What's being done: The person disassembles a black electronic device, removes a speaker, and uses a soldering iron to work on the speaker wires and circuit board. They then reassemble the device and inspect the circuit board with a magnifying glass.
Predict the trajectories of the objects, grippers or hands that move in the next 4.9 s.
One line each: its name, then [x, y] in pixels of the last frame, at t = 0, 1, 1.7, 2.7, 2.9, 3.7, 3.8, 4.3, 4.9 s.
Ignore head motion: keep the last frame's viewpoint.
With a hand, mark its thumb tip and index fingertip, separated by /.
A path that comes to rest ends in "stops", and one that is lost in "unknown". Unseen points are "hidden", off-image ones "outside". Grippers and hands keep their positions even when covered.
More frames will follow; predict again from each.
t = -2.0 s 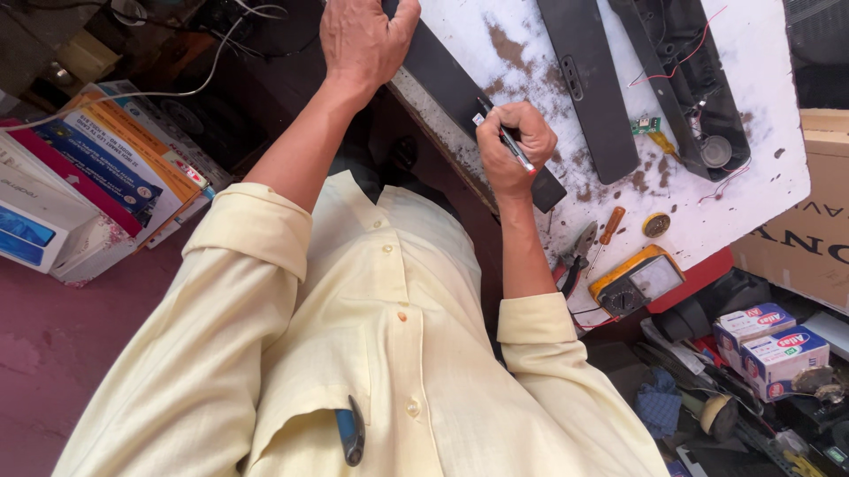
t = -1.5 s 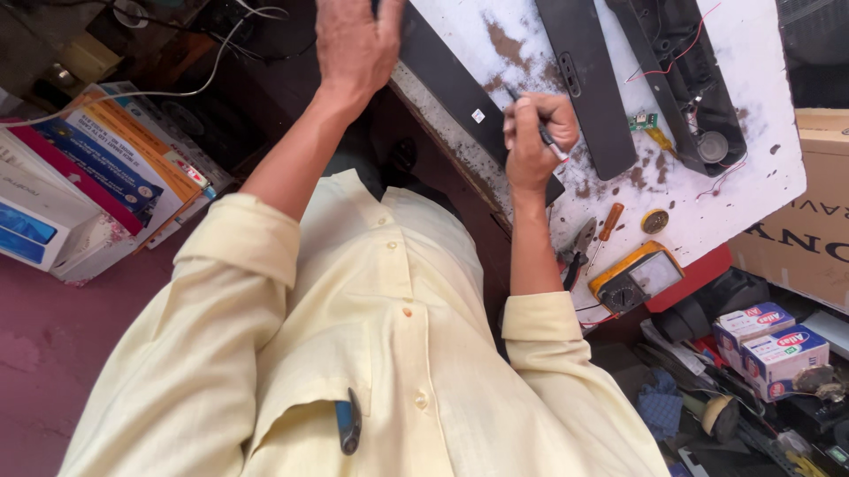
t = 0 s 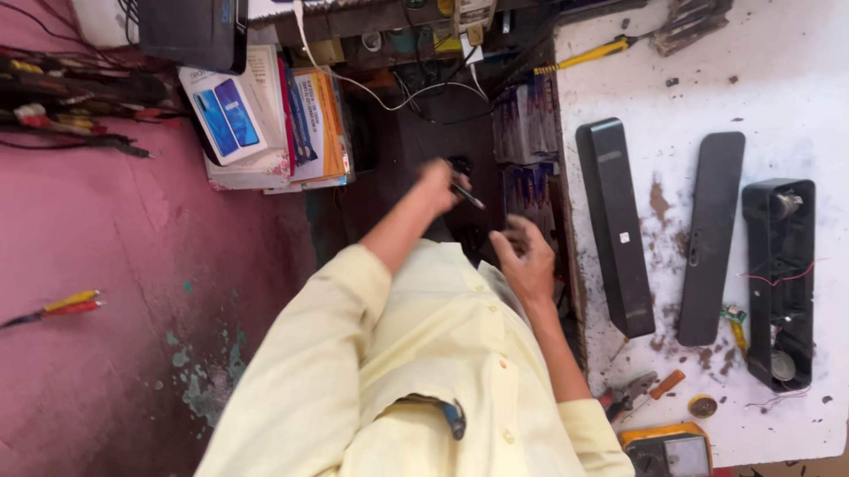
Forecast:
closed black soundbar with white sticker: [616, 228] [584, 279] outside hidden hidden hidden hidden hidden hidden
flat black cover panel: [711, 238] [711, 238] [711, 238] [688, 236] [704, 251] [661, 286] [653, 289] stops
open black speaker housing: [780, 282] [780, 282] [780, 282] [780, 282] [780, 282] [780, 282] [780, 282] [744, 305] [689, 296]
small green circuit board: [732, 314] [732, 314] [732, 314] [732, 314] [732, 314] [732, 314] [732, 314] [709, 342] [673, 350]
left hand: [456, 152]/[460, 153] [604, 179]/[581, 201] outside unknown
right hand: [495, 235]/[509, 218] [560, 317]/[603, 314] [600, 337]/[649, 374] [633, 308]/[687, 315] [634, 315]/[685, 324] [657, 339]/[670, 343] [689, 345]/[683, 344] [677, 326]/[669, 331] [642, 342]/[646, 348]

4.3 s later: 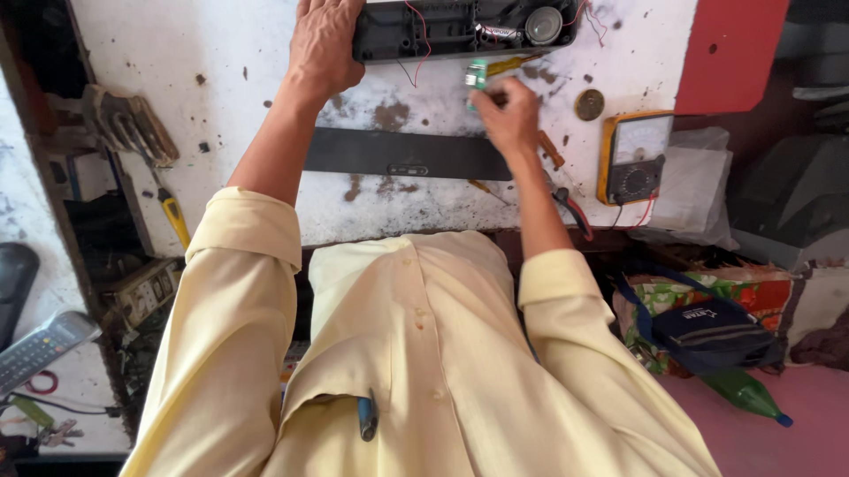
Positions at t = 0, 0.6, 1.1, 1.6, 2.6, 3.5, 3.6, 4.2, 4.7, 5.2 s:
open black speaker housing: [448, 27] [432, 91] [446, 61] stops
small green circuit board: [476, 80] [464, 137] [437, 148] hidden hidden hidden hidden [474, 120] stops
small round metal speaker with wires: [348, 43] [348, 43] [348, 43] [348, 43] [372, 61] [373, 107] [373, 123] [323, 176] [314, 180] [304, 179]
left hand: [353, 62]/outside [333, 114]/[338, 49] [296, 244]/[286, 237] [240, 231]/[224, 227] [418, 139]/[410, 133] [315, 138]/[340, 109] [315, 153]/[339, 122] [281, 196]/[276, 173] [265, 197]/[271, 178] [259, 197]/[269, 174]
right hand: [473, 92]/[482, 97] [476, 143]/[486, 137] [465, 135]/[465, 123] [452, 162]/[438, 157] [359, 86]/[372, 66] [347, 151]/[345, 114] [340, 158]/[334, 119] [291, 192]/[283, 177] [286, 182]/[278, 177] [281, 179]/[273, 178]

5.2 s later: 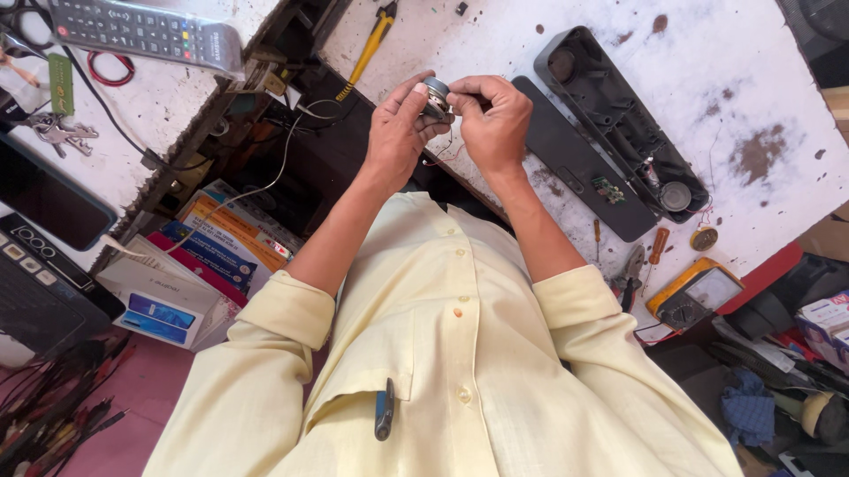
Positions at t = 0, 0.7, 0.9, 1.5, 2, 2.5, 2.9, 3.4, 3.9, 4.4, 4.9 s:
small round metal speaker with wires: [435, 99] [415, 110] [412, 114] [432, 130] [501, 138] [473, 113] [445, 87] stops
left hand: [419, 87]/[434, 74] [396, 102]/[418, 81] [391, 105]/[421, 84] [415, 118]/[444, 105] [482, 119]/[504, 124] [440, 177]/[448, 178] [409, 167]/[418, 164] [427, 173]/[434, 164] [455, 154]/[452, 153] [453, 160]/[449, 158] [454, 166]/[449, 162]
right hand: [455, 94]/[453, 87] [449, 56]/[447, 51] [451, 48]/[447, 39] [461, 120]/[460, 109] [515, 141]/[514, 128] [465, 124]/[475, 93] [463, 119]/[473, 95] [470, 159]/[456, 163] [450, 172]/[446, 168] [474, 160]/[469, 149] [466, 163]/[464, 156]

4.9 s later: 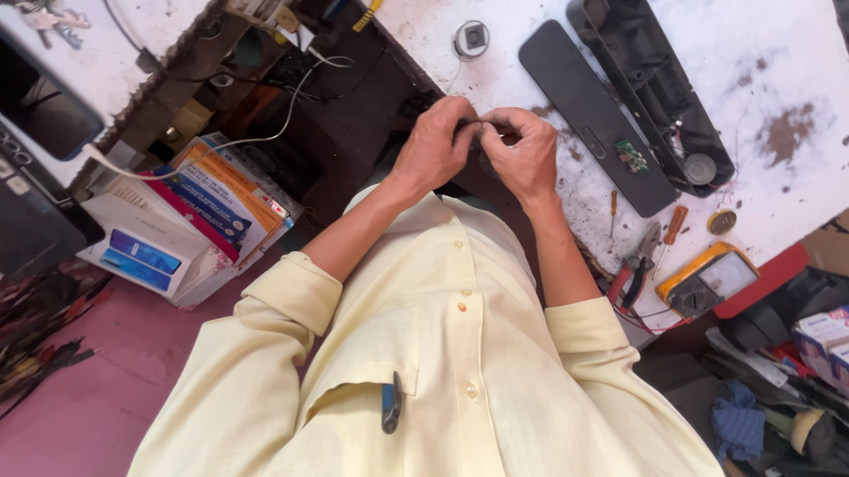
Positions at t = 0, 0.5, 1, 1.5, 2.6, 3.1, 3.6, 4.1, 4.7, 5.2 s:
yellow soldering iron: [371, 9] [371, 9] [371, 9] outside [563, 177] [563, 176] [564, 175] [564, 178] [592, 172] [548, 118]
left hand: [473, 126]/[468, 121] [469, 125]/[465, 119] [443, 109]/[444, 113] [462, 134]/[453, 130] [488, 94]/[486, 97] [489, 97]/[488, 101] [489, 97]/[489, 102] [489, 96]/[489, 105] [492, 102]/[492, 110] [506, 134]/[502, 130]
right hand: [486, 124]/[484, 116] [478, 128]/[479, 120] [462, 80]/[452, 65] [371, 22]/outside [575, 179]/[569, 169] [579, 176]/[566, 170] [577, 174]/[566, 170] [576, 176]/[564, 171] [614, 181]/[595, 158] [516, 137]/[526, 133]

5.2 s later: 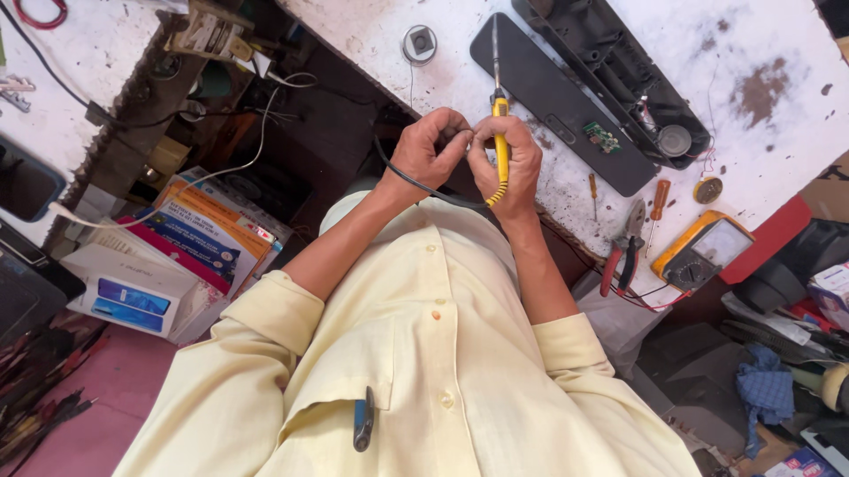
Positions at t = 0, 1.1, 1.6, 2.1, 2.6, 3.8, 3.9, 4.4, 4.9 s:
yellow soldering iron: [500, 117] [481, 115] [521, 120] [442, 150] outside [253, 31] stops
left hand: [467, 136]/[463, 133] [463, 137]/[461, 128] [448, 122]/[444, 118] [446, 139]/[447, 119] [382, 224]/[378, 178] [312, 248]/[286, 231] [310, 248]/[285, 233] [310, 251]/[284, 235] [306, 259]/[280, 241]
right hand: [477, 138]/[484, 133] [475, 138]/[481, 130] [513, 134]/[512, 124] [519, 124]/[511, 114] [345, 3]/outside [451, 156]/[447, 150] [454, 141]/[451, 138] [454, 164]/[454, 156] [484, 185]/[485, 178]

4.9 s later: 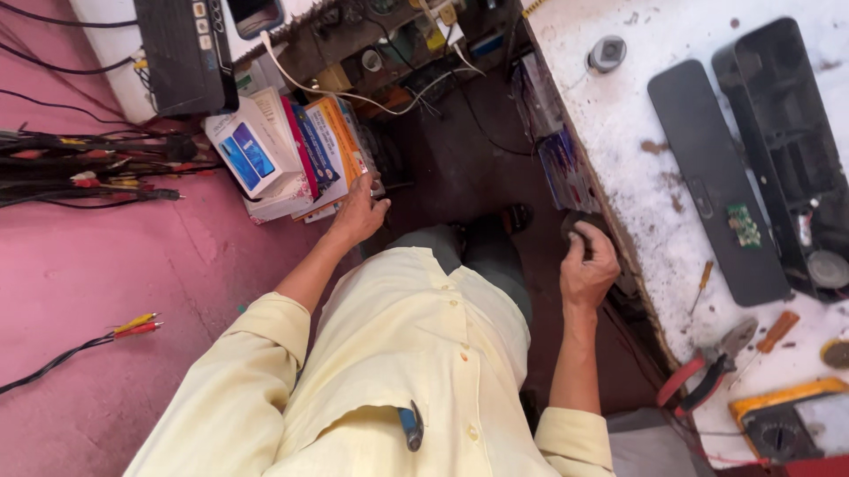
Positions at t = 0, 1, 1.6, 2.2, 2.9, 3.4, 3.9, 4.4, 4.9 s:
yellow soldering iron: [533, 7] [533, 7] [533, 7] [533, 7] [533, 7] [533, 7] outside [626, 144] [685, 320]
small round flux tin: [836, 354] [836, 354] [836, 354] [836, 354] outside [609, 122] [616, 121] stops
left hand: [388, 201]/[377, 175] [448, 259]/[484, 232] [435, 225]/[428, 261] [441, 227]/[420, 243] [475, 158]/[476, 147] outside outside [515, 124]/[522, 116] [532, 125]/[533, 123]
right hand: [578, 230]/[582, 226] [404, 312]/[416, 254] [582, 322]/[585, 315] [714, 237]/[718, 230] [816, 285]/outside [589, 126]/[630, 100] [552, 91]/[566, 65] [591, 184]/[608, 186] [696, 368]/[704, 322]

